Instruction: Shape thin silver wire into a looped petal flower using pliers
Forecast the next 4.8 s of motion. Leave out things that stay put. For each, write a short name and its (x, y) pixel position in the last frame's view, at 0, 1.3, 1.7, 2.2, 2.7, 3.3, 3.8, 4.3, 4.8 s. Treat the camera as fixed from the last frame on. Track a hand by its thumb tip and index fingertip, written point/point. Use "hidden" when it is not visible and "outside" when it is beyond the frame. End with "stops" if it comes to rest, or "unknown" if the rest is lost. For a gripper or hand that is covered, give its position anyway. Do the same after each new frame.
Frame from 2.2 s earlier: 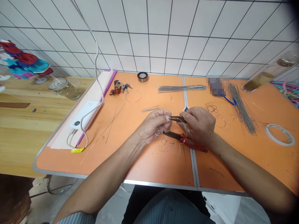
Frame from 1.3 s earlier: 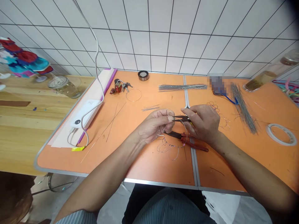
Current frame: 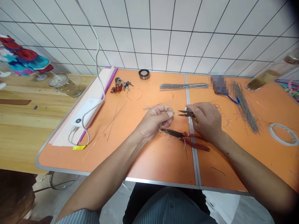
yellow-handled needle-nose pliers: (190, 114) (189, 120) (188, 122) (196, 114) (195, 114) (195, 115) (193, 117) (192, 117) (195, 115)
silver wire ring with looped petals: (172, 129) (171, 129) (172, 130) (175, 125) (177, 124) (178, 126) (176, 122) (175, 119) (176, 116)
left hand: (177, 112)/(171, 116) (180, 115)/(173, 124) (181, 117)/(176, 125) (183, 121)/(178, 122) (182, 121)/(178, 121) (180, 123)/(178, 122) (178, 118)/(175, 117) (176, 114)/(172, 113) (177, 115)/(173, 114)
right hand: (191, 112)/(185, 108) (183, 122)/(182, 125) (181, 124)/(181, 128) (188, 117)/(186, 119) (186, 119)/(186, 119) (186, 121)/(185, 120) (184, 123)/(184, 121) (183, 127)/(184, 121) (183, 125)/(188, 120)

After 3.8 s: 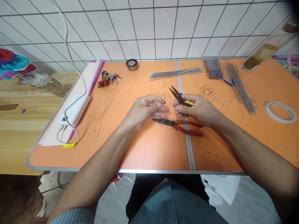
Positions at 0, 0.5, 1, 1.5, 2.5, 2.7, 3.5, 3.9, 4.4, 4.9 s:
yellow-handled needle-nose pliers: (182, 101) (181, 101) (184, 98) (187, 95) (182, 100) (182, 100) (181, 100) (181, 100) (184, 94) (182, 104)
silver wire ring with looped petals: (165, 109) (164, 105) (164, 102) (166, 104) (163, 113) (164, 112) (163, 112) (163, 112) (162, 111) (157, 108)
left hand: (167, 103)/(164, 103) (163, 99)/(161, 99) (165, 100)/(162, 100) (166, 101)/(163, 101) (164, 93)/(163, 101) (162, 91)/(162, 101) (164, 94)/(162, 103) (165, 96)/(161, 103) (164, 95)/(159, 102) (157, 93)/(155, 98)
right hand: (173, 108)/(174, 107) (172, 112)/(173, 106) (171, 110)/(177, 105) (176, 103)/(179, 100) (171, 106)/(175, 105) (172, 105)/(176, 104) (171, 106)/(175, 105) (170, 107)/(174, 106) (177, 95)/(178, 103) (180, 107)/(180, 106)

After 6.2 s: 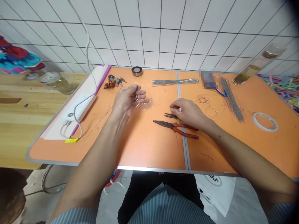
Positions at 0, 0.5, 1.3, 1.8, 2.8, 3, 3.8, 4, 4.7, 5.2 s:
silver wire ring with looped petals: (144, 100) (132, 94) (130, 93) (129, 93) (160, 117) (162, 118) (160, 137) stops
short silver wire piece: hidden hidden hidden (143, 98) (185, 96) (186, 100) (186, 101) (184, 103) (166, 109) (153, 112)
left hand: (139, 82)/(138, 87) (120, 72)/(122, 80) (122, 74)/(123, 80) (122, 74)/(123, 80) (163, 102)/(161, 105) (164, 105)/(163, 107) (171, 128)/(165, 133) (169, 117)/(165, 121) (162, 104)/(159, 106) (157, 105)/(156, 103)
right hand: (173, 108)/(171, 110) (150, 96)/(148, 99) (149, 97)/(147, 99) (150, 98)/(146, 97) (181, 101)/(185, 98) (182, 104)/(186, 102) (181, 106)/(185, 104) (181, 107)/(180, 107) (177, 112)/(170, 112) (184, 114)/(182, 116)

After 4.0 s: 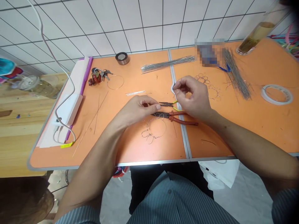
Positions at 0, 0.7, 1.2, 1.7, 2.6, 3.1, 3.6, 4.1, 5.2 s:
yellow-handled needle-nose pliers: (172, 105) (172, 105) (174, 106) (169, 89) (161, 100) (168, 94) (169, 96) stops
short silver wire piece: (178, 88) (156, 98) (144, 104) (146, 95) (150, 93) (150, 94) (151, 92) stops
left hand: (162, 107)/(158, 112) (151, 92)/(147, 95) (146, 95)/(146, 93) (150, 90)/(148, 91) (155, 88)/(153, 92) (152, 88)/(148, 91) (154, 88)/(149, 92) (154, 88)/(151, 93) (155, 90)/(152, 95)
right hand: (174, 93)/(173, 93) (170, 99)/(163, 100) (180, 100)/(179, 103) (176, 93)/(177, 92) (159, 105)/(157, 108) (165, 97)/(163, 102) (165, 98)/(169, 101) (164, 97)/(170, 101) (163, 98)/(172, 103)

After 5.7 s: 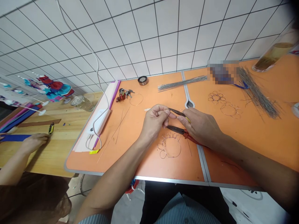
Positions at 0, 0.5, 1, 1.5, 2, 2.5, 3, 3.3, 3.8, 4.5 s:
short silver wire piece: (168, 111) (169, 111) (169, 112) (165, 117) (164, 119) (168, 112) stops
right hand: (179, 116)/(184, 120) (180, 116)/(185, 123) (182, 116)/(186, 122) (181, 115)/(187, 119) (180, 113)/(184, 117) (175, 116)/(178, 127) (176, 116)/(179, 128) (177, 115)/(180, 129) (177, 116)/(182, 128) (179, 117)/(187, 127)

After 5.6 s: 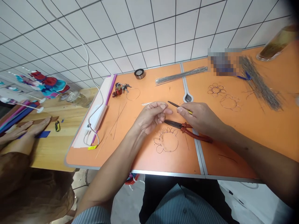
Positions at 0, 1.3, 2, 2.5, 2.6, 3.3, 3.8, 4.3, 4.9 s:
yellow-handled needle-nose pliers: (182, 109) (181, 111) (181, 108) (183, 106) (183, 106) (179, 111) (183, 113) (184, 115) (184, 115)
short silver wire piece: (165, 105) (166, 106) (165, 104) (167, 103) (167, 103) (166, 104) (169, 108) (168, 111) (168, 111)
left hand: (169, 105)/(166, 108) (170, 105)/(166, 109) (166, 103)/(164, 107) (168, 103)/(166, 107) (168, 103)/(167, 106) (168, 102)/(166, 106) (170, 107)/(168, 111) (170, 109)/(167, 114) (170, 113)/(167, 115)
right hand: (179, 108)/(189, 117) (178, 110)/(186, 119) (178, 109)/(179, 114) (178, 108)/(179, 109) (179, 108)/(179, 109) (176, 109)/(176, 122) (181, 113)/(183, 126) (182, 115)/(185, 129) (182, 116)/(185, 129)

